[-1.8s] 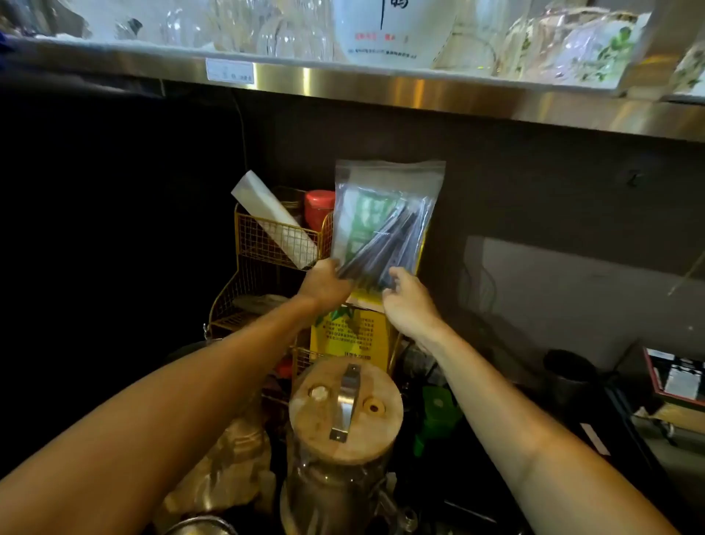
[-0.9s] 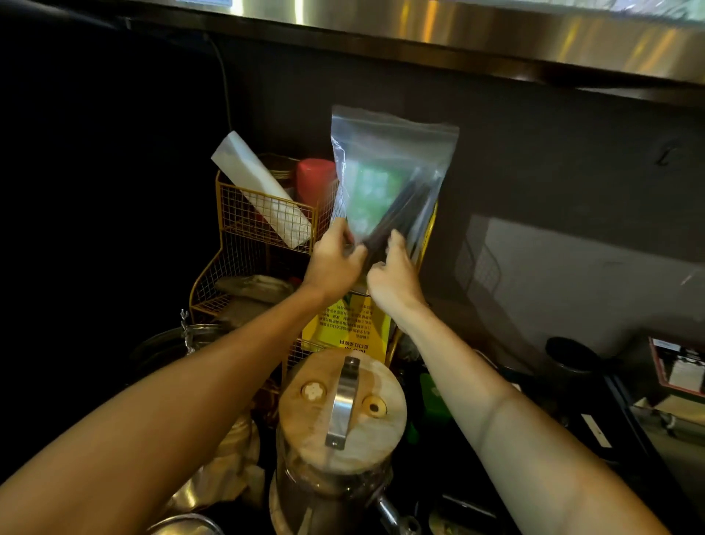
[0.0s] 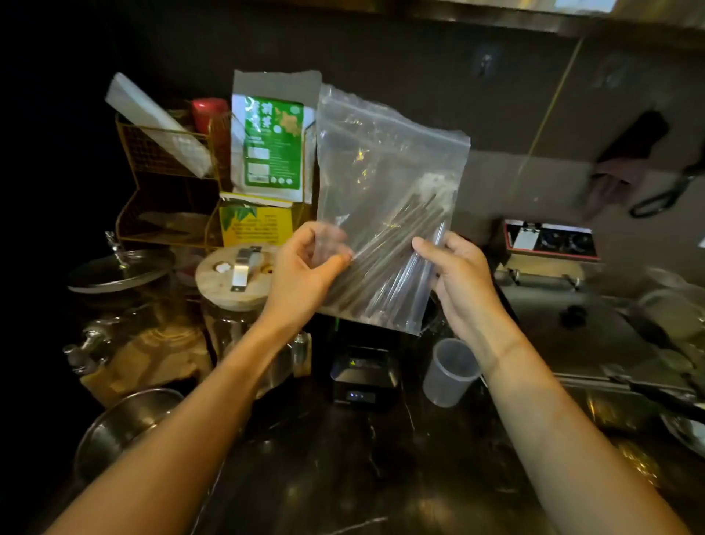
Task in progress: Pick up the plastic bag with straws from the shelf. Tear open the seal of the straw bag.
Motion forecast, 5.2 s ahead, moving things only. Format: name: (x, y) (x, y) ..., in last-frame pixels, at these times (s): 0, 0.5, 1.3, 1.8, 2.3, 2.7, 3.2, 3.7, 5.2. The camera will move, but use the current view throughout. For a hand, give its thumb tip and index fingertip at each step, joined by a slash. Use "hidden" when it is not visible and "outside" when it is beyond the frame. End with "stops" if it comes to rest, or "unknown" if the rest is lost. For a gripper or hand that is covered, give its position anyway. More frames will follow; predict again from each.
clear plastic zip bag: (386, 212) (455, 390) (487, 456) (522, 468) (548, 479) (540, 471) (527, 462) (523, 452) (515, 473)
bunch of wrapped brown straws: (388, 259) (461, 418) (504, 474) (522, 480) hidden hidden hidden hidden (515, 455)
left hand: (346, 258)/(343, 241) (431, 425)/(413, 420) (439, 435)/(443, 431) (508, 445)/(516, 456) (555, 465)/(566, 472) (551, 461)/(560, 466) (557, 492)/(558, 488) (531, 469)/(537, 476) (491, 432)/(498, 436)
right hand: (416, 242)/(411, 235) (488, 417)/(487, 408) (519, 451)/(515, 451) (525, 436)/(520, 453) (561, 454)/(552, 460) (559, 454)/(547, 454) (540, 460)/(531, 474) (535, 457)/(528, 472) (555, 448)/(560, 458)

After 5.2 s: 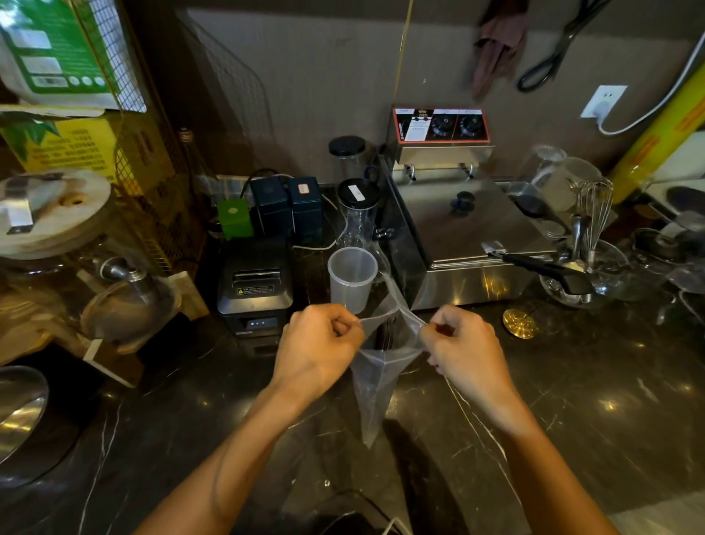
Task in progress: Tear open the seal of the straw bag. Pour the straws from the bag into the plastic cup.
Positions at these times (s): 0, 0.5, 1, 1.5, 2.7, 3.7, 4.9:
clear plastic zip bag: (382, 359) (382, 360) (382, 356) (389, 342) (377, 342) (416, 236) (394, 212)
bunch of wrapped brown straws: (382, 342) (377, 362) (381, 330) (392, 327) (388, 364) (428, 256) (407, 226)
left hand: (359, 327)/(364, 329) (377, 319)/(379, 320) (324, 308)/(325, 313) (394, 348)/(391, 321) (374, 298)/(377, 288) (344, 188)/(340, 158) (323, 224)/(317, 211)
right hand: (420, 327)/(422, 335) (396, 322)/(397, 334) (446, 314)/(448, 327) (412, 311)/(413, 327) (419, 373)/(420, 363) (467, 288)/(459, 285) (464, 211)/(457, 225)

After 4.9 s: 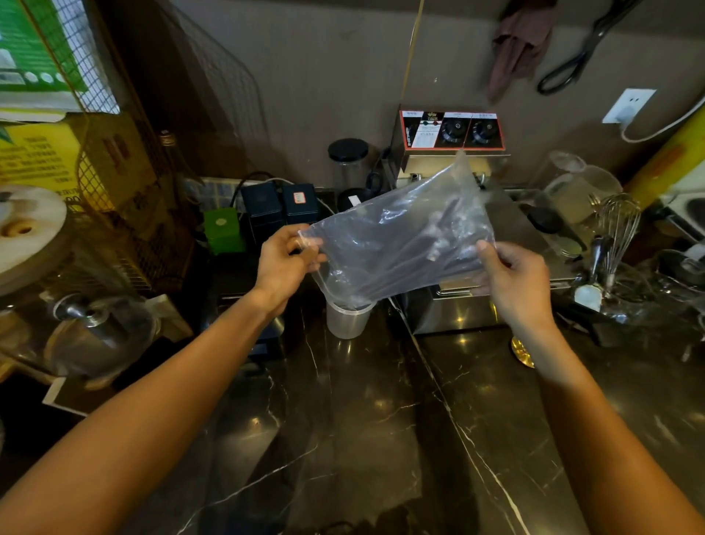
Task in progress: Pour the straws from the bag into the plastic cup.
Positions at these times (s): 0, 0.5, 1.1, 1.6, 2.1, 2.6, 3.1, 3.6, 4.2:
clear plastic zip bag: (399, 237) (386, 217) (366, 207) (363, 199) (367, 193) (372, 201) (375, 199) (359, 198) (359, 170)
bunch of wrapped brown straws: (413, 254) (400, 240) (380, 241) (378, 238) (378, 239) (382, 241) (377, 246) (368, 254) (357, 272)
left hand: (319, 248)/(312, 232) (311, 258)/(304, 240) (303, 273)/(297, 258) (297, 263)/(289, 250) (297, 256)/(290, 236) (300, 262)/(292, 240) (298, 262)/(292, 245) (294, 271)/(289, 257) (294, 249)/(283, 233)
right hand: (480, 241)/(471, 255) (467, 199)/(462, 212) (435, 163)/(431, 179) (437, 155)/(438, 176) (441, 152)/(446, 172) (451, 148)/(448, 168) (452, 176)/(456, 169) (438, 144)/(440, 153) (449, 122)/(454, 124)

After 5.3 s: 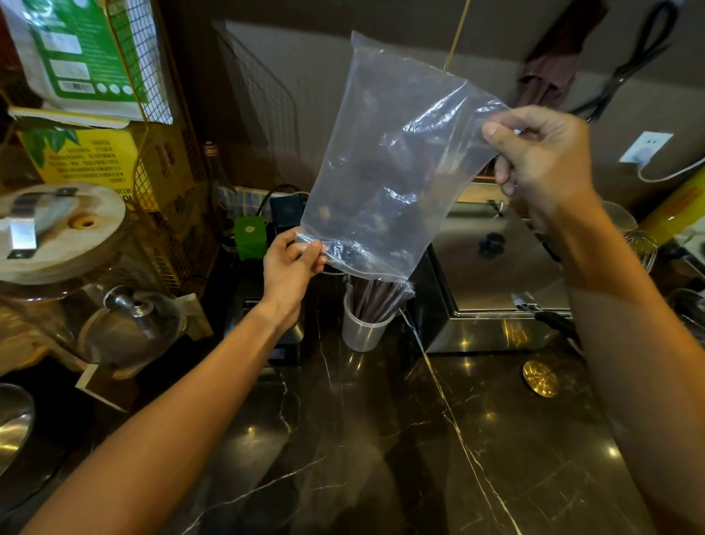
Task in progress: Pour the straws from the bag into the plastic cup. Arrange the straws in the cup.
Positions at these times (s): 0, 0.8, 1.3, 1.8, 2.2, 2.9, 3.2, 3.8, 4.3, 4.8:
clear plastic zip bag: (394, 160) (415, 337) (463, 428) (521, 442) (508, 441) (534, 445) stops
bunch of wrapped brown straws: (374, 296) (374, 296) (374, 296) (374, 296) (374, 296) (374, 296) (375, 293) (388, 358) (388, 370) (389, 368)
translucent plastic cup: (367, 322) (367, 322) (367, 322) (367, 322) (367, 322) (367, 322) (367, 327) (378, 388) (383, 400) (383, 400)
left hand: (317, 245)/(311, 232) (326, 327)/(330, 335) (392, 407)/(391, 414) (454, 398)/(452, 392) (410, 363)/(407, 364) (358, 311)/(350, 315) (353, 314)/(344, 309) (371, 392)/(357, 372) (380, 379)/(363, 350) (386, 358)/(390, 353)
right hand: (486, 125)/(483, 131) (499, 321)/(489, 325) (535, 433)/(528, 438) (594, 484)/(583, 482) (558, 437)/(587, 444) (394, 324)/(395, 331) (382, 315)/(384, 319) (402, 386)/(407, 372) (398, 373)/(401, 360) (396, 353)/(386, 345)

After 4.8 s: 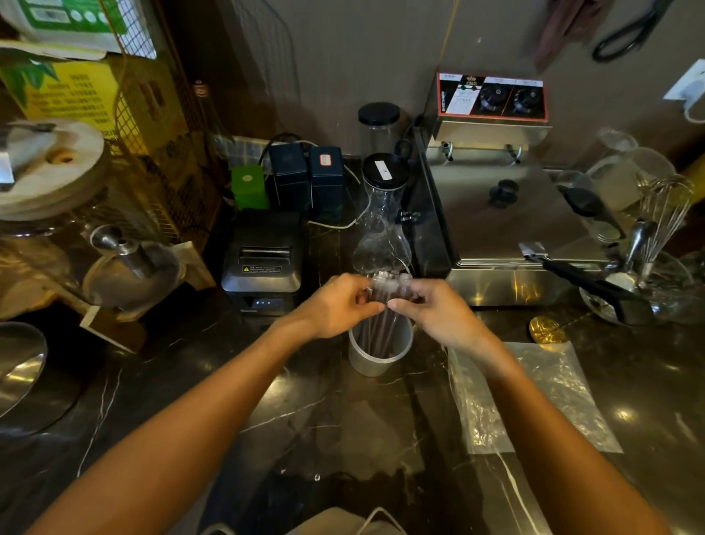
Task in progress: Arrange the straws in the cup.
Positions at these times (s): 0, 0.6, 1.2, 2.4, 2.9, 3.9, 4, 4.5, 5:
single wrapped brown straw: hidden hidden hidden (438, 283) (395, 302) hidden hidden hidden hidden
left hand: (381, 305)/(385, 301) (369, 309)/(366, 311) (356, 283)/(359, 284) (377, 308)/(362, 303) (393, 316)/(393, 312) (374, 322)/(375, 325) (373, 321)/(375, 322) (372, 319)/(373, 322) (376, 312)/(374, 316)
right hand: (391, 301)/(381, 293) (398, 307)/(405, 300) (407, 307)/(427, 289) (432, 277)/(431, 285) (398, 305)/(396, 314) (398, 315)/(401, 317) (401, 316)/(402, 318) (380, 308)/(380, 314) (383, 306)/(391, 314)

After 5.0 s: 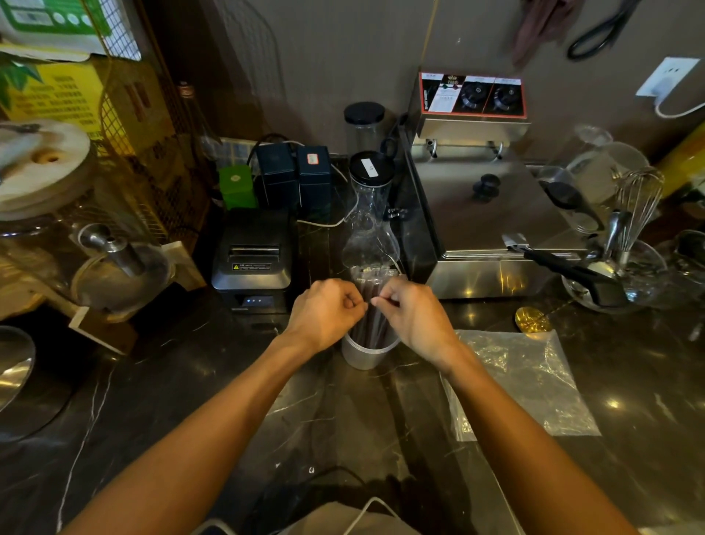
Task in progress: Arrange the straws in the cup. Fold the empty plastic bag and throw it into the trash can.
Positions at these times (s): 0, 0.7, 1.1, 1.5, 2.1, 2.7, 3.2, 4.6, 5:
clear plastic zip bag: (517, 384) (517, 384) (517, 384) (517, 384) (517, 384) (517, 384) (517, 384) (476, 372) (445, 394)
bunch of wrapped brown straws: (372, 304) (374, 304) (372, 305) (373, 304) (374, 281) (391, 245) stops
translucent plastic cup: (369, 342) (369, 342) (369, 342) (369, 342) (373, 316) (386, 283) stops
left hand: (365, 304)/(363, 308) (365, 307)/(357, 297) (361, 304)/(355, 301) (359, 311)/(356, 300) (354, 294)/(354, 292) (369, 260)/(365, 261) (408, 310)/(400, 323) (431, 345)/(414, 320) (416, 359)/(416, 357)
right hand: (372, 299)/(380, 306) (395, 300)/(397, 306) (386, 295)/(389, 305) (386, 297)/(389, 300) (399, 294)/(396, 299) (414, 268)/(412, 274) (460, 356)/(460, 355) (514, 384)/(497, 397) (516, 369)/(494, 381)

